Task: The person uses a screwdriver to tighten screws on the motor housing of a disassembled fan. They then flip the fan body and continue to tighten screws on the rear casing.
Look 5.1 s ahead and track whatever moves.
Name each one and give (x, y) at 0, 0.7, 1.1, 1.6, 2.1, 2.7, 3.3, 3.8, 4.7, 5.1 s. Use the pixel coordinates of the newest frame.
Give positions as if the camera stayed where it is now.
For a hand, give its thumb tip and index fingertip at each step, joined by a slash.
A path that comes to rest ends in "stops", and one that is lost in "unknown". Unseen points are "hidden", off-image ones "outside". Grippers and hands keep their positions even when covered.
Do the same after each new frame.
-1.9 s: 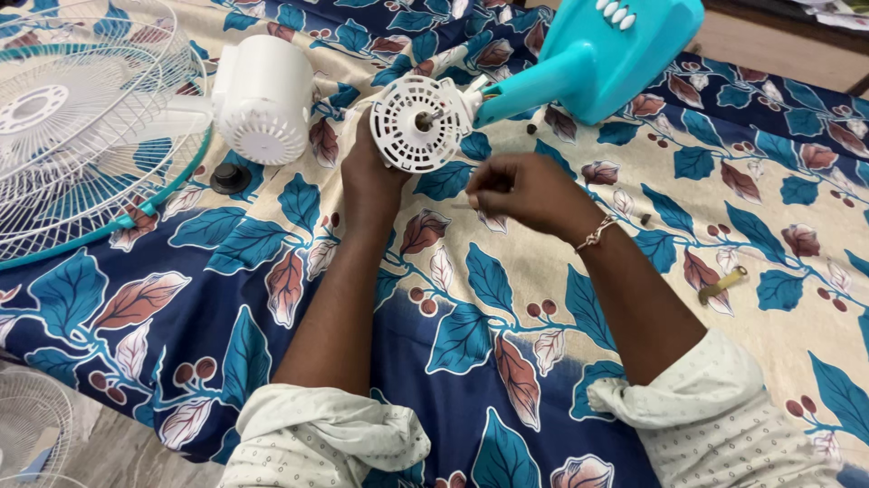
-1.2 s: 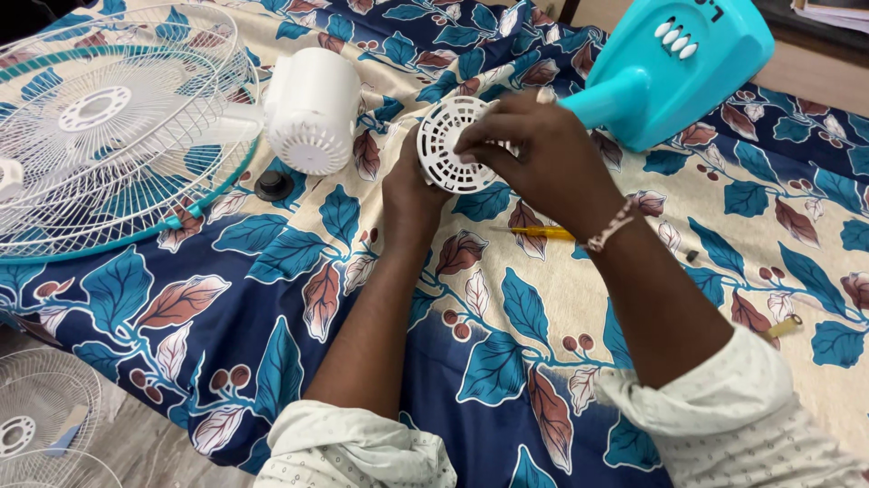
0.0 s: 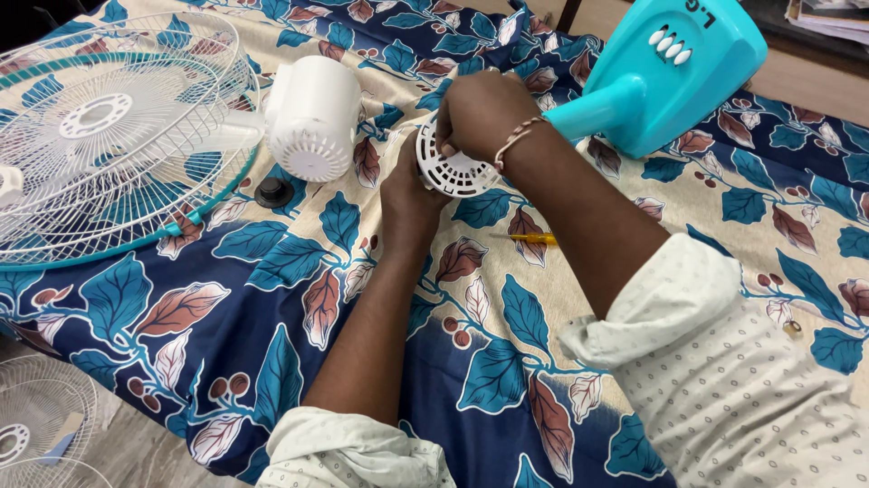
yellow screwdriver: (530, 239) (530, 239) (530, 239) (530, 239) (530, 239) (530, 239) (530, 239) (537, 257) (489, 176) (475, 168)
left hand: (461, 183)/(423, 128) (461, 178)/(424, 125) (460, 178)/(422, 126) (462, 179)/(423, 127) (460, 177)/(426, 127) (461, 178)/(440, 138) (470, 180)/(446, 135) (466, 180)/(444, 135) stops
right hand: (447, 155)/(444, 141) (448, 133)/(448, 123) (451, 154)/(453, 145) (450, 152)/(454, 143) (447, 150)/(446, 140) (447, 156)/(448, 159) (528, 195)/(524, 180) (540, 255)/(543, 235) (492, 162)/(487, 140) (489, 155)/(482, 137)

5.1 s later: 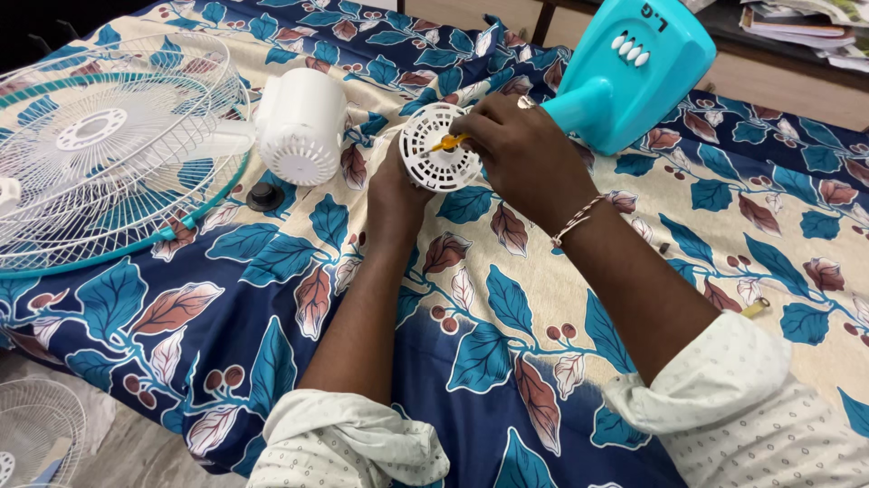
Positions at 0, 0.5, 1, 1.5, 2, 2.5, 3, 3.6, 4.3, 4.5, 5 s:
right hand: (467, 147)/(459, 131) (471, 138)/(463, 123) (476, 145)/(460, 129) (470, 145)/(461, 131) (438, 139)/(447, 121) (451, 129)/(464, 105) (442, 135)/(448, 116) (444, 140)/(456, 119) (436, 145)/(435, 113) (422, 131)/(446, 115) (422, 126)/(423, 105)

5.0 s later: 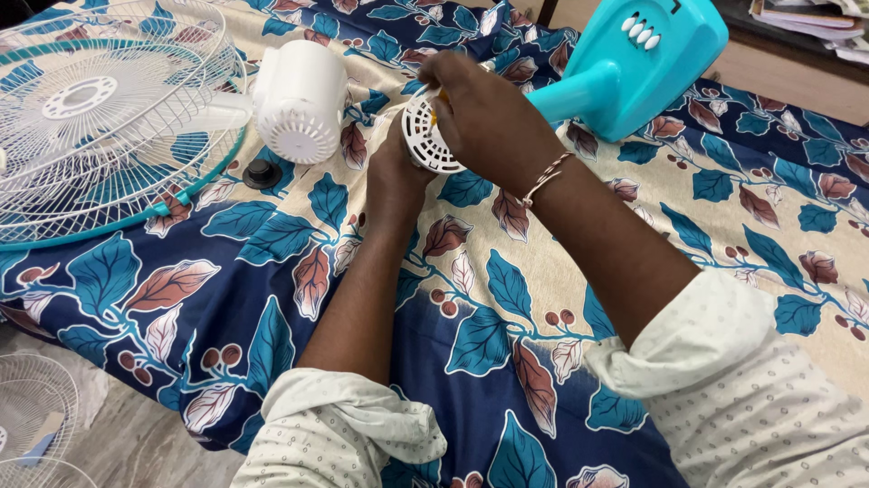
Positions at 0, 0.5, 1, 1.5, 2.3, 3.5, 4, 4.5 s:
yellow screwdriver: (439, 111) (442, 115) (445, 104) (448, 112) (455, 111) (450, 115) (445, 120) (437, 128)
right hand: (427, 99)/(428, 77) (435, 102)/(447, 88) (423, 106)/(463, 89) (434, 106)/(449, 100) (445, 101)/(457, 94) (439, 106)/(449, 96) (451, 124)/(455, 101) (440, 118)/(462, 110)

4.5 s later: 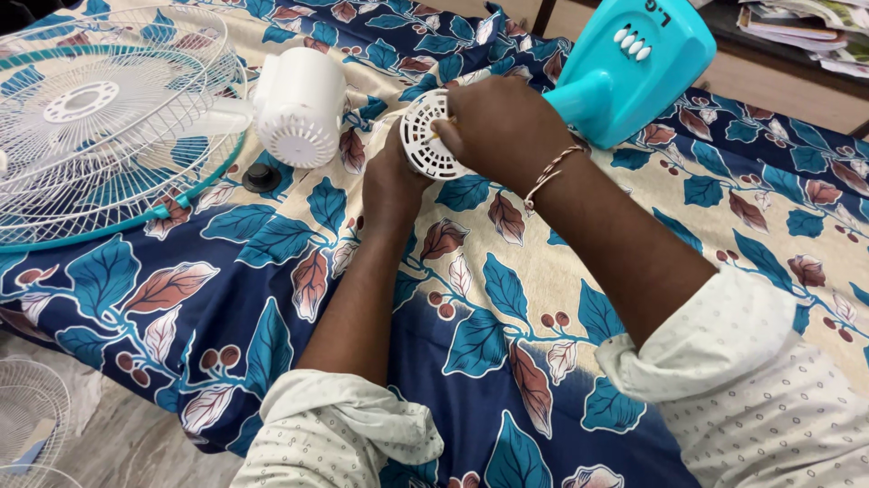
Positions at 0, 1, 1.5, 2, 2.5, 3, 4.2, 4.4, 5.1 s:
right hand: (439, 126)/(461, 117) (432, 114)/(458, 108) (431, 107)/(456, 103) (452, 135)/(457, 101) (431, 109)/(458, 106) (436, 126)/(449, 103) (442, 123)/(471, 127) (446, 121)/(472, 129) (451, 140)/(459, 100)

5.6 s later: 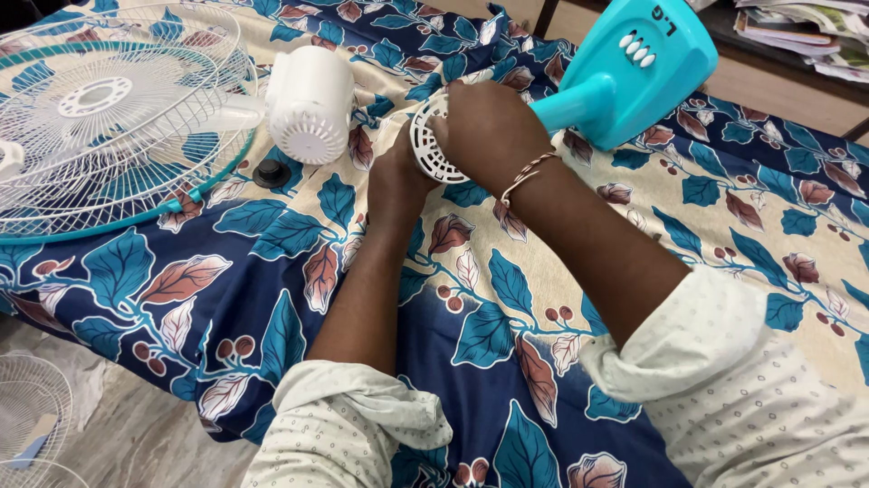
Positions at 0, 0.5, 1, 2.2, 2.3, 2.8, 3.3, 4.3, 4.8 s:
yellow screwdriver: (479, 142) (518, 149) (504, 161) (503, 162) (501, 161) (498, 165) (489, 158) (525, 140) (517, 145)
right hand: (435, 120)/(460, 107) (506, 164)/(512, 141) (496, 173)/(500, 157) (499, 171)/(498, 152) (498, 174)/(496, 158) (484, 161)/(501, 163) (485, 169)/(494, 157) (519, 147)/(519, 134) (505, 146)/(508, 131)

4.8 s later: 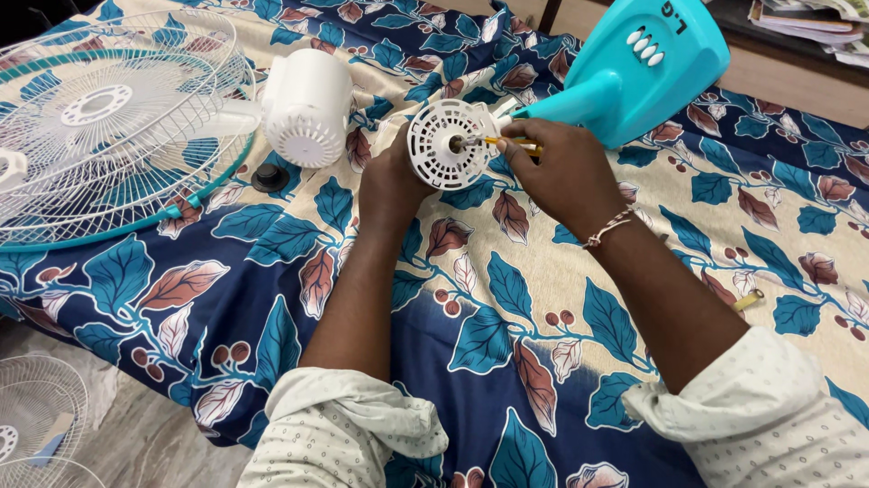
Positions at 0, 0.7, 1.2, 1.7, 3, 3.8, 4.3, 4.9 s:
yellow screwdriver: (515, 145) (493, 139) (507, 135) (513, 139) (488, 125) (480, 125) (475, 116) (465, 120)
right hand: (502, 147)/(505, 131) (494, 145)/(504, 144) (494, 137)/(510, 128) (504, 148)/(518, 122) (487, 130)/(488, 117) (482, 125)/(494, 122) (465, 120)/(477, 105) (468, 102)/(491, 110)

